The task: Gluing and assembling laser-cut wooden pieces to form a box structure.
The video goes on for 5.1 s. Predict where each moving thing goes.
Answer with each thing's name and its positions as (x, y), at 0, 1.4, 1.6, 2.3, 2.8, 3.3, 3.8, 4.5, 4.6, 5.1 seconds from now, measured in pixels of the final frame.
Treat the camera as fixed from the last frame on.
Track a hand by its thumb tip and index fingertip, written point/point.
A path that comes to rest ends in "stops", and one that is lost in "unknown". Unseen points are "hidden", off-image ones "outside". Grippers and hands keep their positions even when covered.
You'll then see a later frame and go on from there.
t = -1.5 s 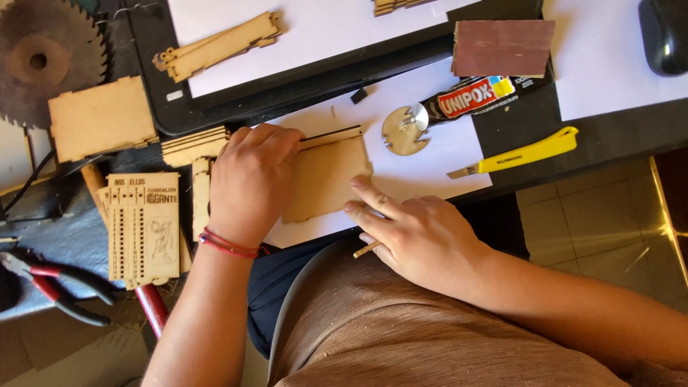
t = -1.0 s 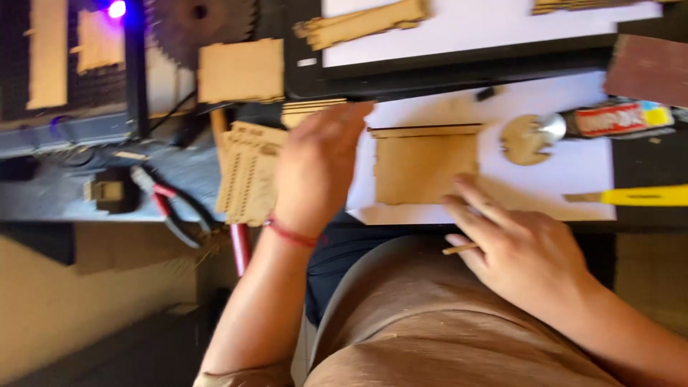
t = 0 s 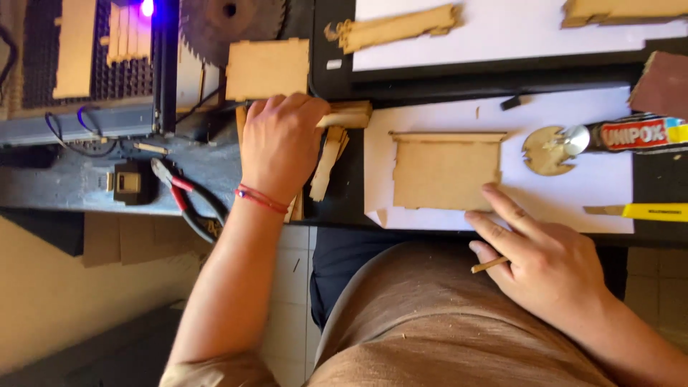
thin wooden glue applicator stick: (490, 264) (572, 168) (569, 163) (553, 163) (604, 150) (540, 208) (513, 210) (523, 217) (518, 223) (528, 206)
small notched wooden side piece: (326, 166) (338, 165) (483, 218) (471, 233) (449, 210) (473, 218) (472, 222) (476, 226) (477, 226) (479, 233)
left hand: (305, 126)/(320, 122) (362, 148)/(367, 143) (462, 210)/(476, 201) (458, 240)/(462, 228) (448, 223)/(444, 215) (468, 228)/(470, 220) (464, 232)/(464, 219) (468, 235)/(468, 223) (468, 235)/(468, 224) (471, 243)/(472, 229)
right hand: (477, 239)/(471, 222) (595, 186)/(593, 196) (588, 182)/(588, 189) (575, 176)/(572, 175) (615, 169)/(605, 176) (560, 222)/(542, 210) (531, 222)/(519, 201) (546, 224)/(534, 208) (547, 225)/(536, 213) (562, 206)/(551, 198)

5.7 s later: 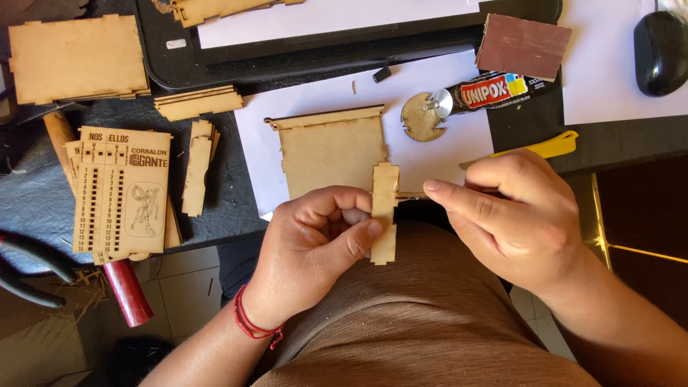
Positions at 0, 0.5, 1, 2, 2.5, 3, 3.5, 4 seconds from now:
thin wooden glue applicator stick: (417, 195) (429, 164) (438, 159) (420, 221) (421, 224) (422, 228) (418, 247) (421, 248)
right hand: (446, 180)/(432, 184) (454, 158)/(450, 154) (457, 167)/(446, 153) (437, 218)/(427, 209) (445, 217)/(429, 211) (440, 222)/(430, 216) (437, 237)/(429, 229) (440, 234)/(431, 231)

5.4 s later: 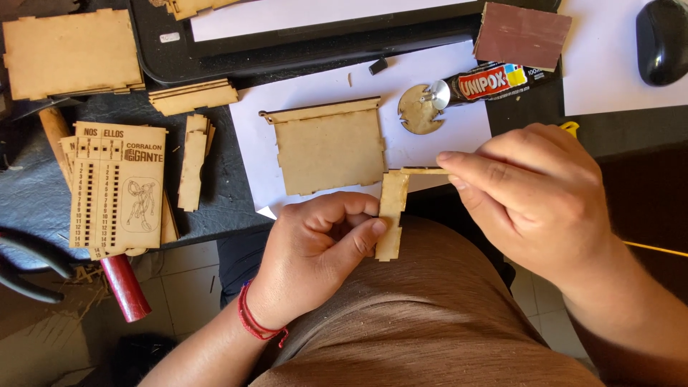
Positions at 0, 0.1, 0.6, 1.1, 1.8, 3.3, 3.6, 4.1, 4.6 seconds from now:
thin wooden glue applicator stick: (429, 171) (424, 168) (420, 169) (416, 163) (439, 182) (459, 234) (454, 244) (448, 253) (481, 242)
left hand: (380, 222)/(381, 228) (378, 221)/(382, 224) (379, 225)/(380, 231) (382, 227)/(383, 232) (385, 227)/(387, 228) (368, 242)/(383, 224) (368, 238)/(384, 224) (365, 235)/(384, 223) (376, 229)/(379, 223)
right hand: (452, 159)/(445, 156) (449, 156)/(444, 154) (445, 136)/(434, 155) (440, 128)/(435, 147) (453, 175)/(454, 167) (480, 228)/(471, 213) (474, 239)/(466, 222) (472, 234)/(462, 226) (511, 240)/(487, 215)

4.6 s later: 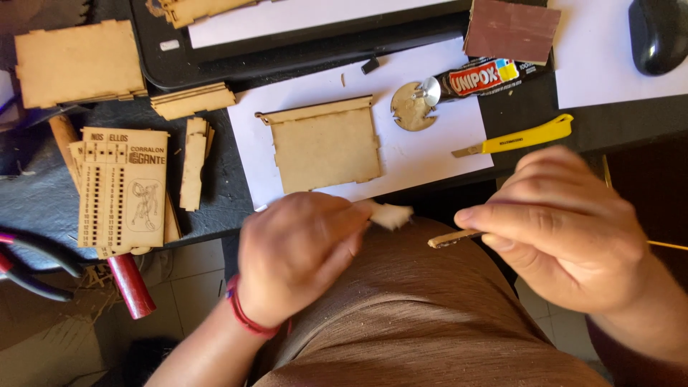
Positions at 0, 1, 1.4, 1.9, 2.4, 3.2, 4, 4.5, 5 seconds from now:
thin wooden glue applicator stick: (457, 236) (409, 217) (403, 218) (417, 249) (406, 238) (402, 248) (427, 250) (468, 292) (460, 273)
small notched wooden side piece: (378, 214) (375, 206) (378, 207) (374, 203) (371, 195) (364, 190) (354, 194) (397, 339) (407, 337)
left hand: (360, 227)/(363, 222) (368, 216)/(359, 208) (369, 217)/(362, 210) (364, 212)/(357, 204) (362, 208)/(354, 202) (358, 203)/(351, 204) (349, 209)/(340, 204) (364, 357)/(366, 354) (387, 333)/(389, 338)
right hand: (484, 234)/(463, 211) (436, 201)/(431, 199) (434, 201)/(420, 203) (438, 245)/(426, 229) (429, 230)/(427, 225) (420, 244)/(418, 236) (436, 262)/(417, 248) (476, 292)/(458, 270) (473, 264)/(452, 256)

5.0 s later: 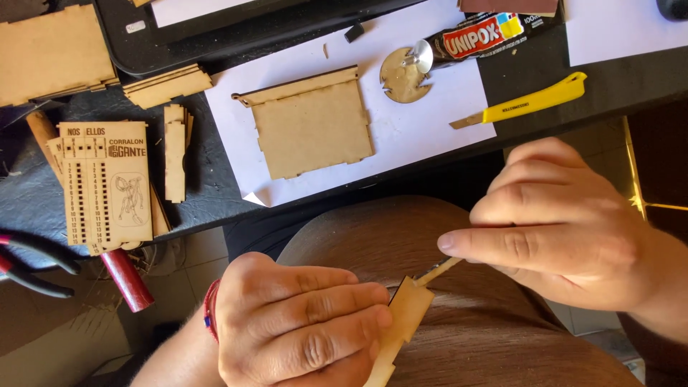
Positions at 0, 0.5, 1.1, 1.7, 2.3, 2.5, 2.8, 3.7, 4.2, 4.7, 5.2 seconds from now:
thin wooden glue applicator stick: (442, 268) (449, 266) (434, 257) (456, 188) (443, 95) (435, 86) (445, 92) stops
small notched wooden side piece: (396, 331) (404, 328) (403, 331) (356, 295) (205, 171) (242, 173) (246, 154) (246, 144) (249, 142) (257, 137) (253, 137)
left hand: (372, 329)/(376, 332) (378, 339)/(375, 342) (380, 338)/(380, 339) (327, 297)/(334, 282) (207, 185)/(204, 176) (229, 185)/(236, 180) (225, 167)/(237, 168) (233, 160)/(240, 161) (238, 153)/(247, 156) (248, 146)/(257, 155) (245, 146)/(242, 177)
right hand: (471, 247)/(447, 240) (482, 235)/(464, 240) (452, 223)/(462, 238) (486, 169)/(464, 176) (467, 86)/(459, 96) (449, 79)/(445, 92) (417, 106)/(421, 112) (311, 175)/(298, 147) (318, 174)/(303, 150) (313, 163)/(311, 149) (278, 109)/(294, 110)

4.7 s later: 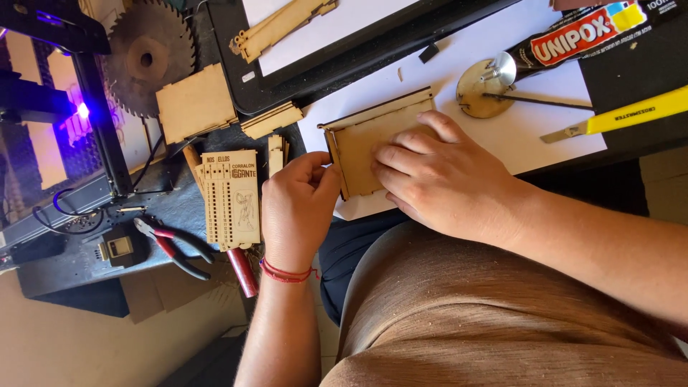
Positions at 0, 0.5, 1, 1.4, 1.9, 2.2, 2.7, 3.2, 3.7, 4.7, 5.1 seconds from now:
small notched wooden side piece: (337, 161) (333, 162) (332, 159) (333, 159) (332, 151) (334, 150) (333, 150) (335, 153) (336, 153) (340, 159) (314, 180)
wooden box base with attached wall: (384, 141) (384, 141) (384, 141) (384, 141) (382, 152) (384, 151) (388, 150) (390, 151) (390, 150) (395, 152) (349, 160)
left hand: (329, 170)/(336, 176) (326, 170)/(323, 197) (327, 169)/(316, 198) (327, 171)/(317, 197) (326, 165)/(318, 191) (329, 162)/(320, 189) (328, 163)/(322, 189) (327, 164)/(328, 186) (327, 165)/(329, 187) (336, 166)/(337, 184) (310, 178)/(296, 157)
right hand: (385, 185)/(384, 172) (353, 137)/(368, 138) (372, 111)/(366, 133) (374, 114)/(367, 133) (374, 125)/(367, 133) (365, 133)/(375, 135) (376, 115)/(369, 131) (357, 119)/(355, 132) (362, 117)/(359, 137) (376, 114)/(371, 132) (351, 117)/(353, 129)

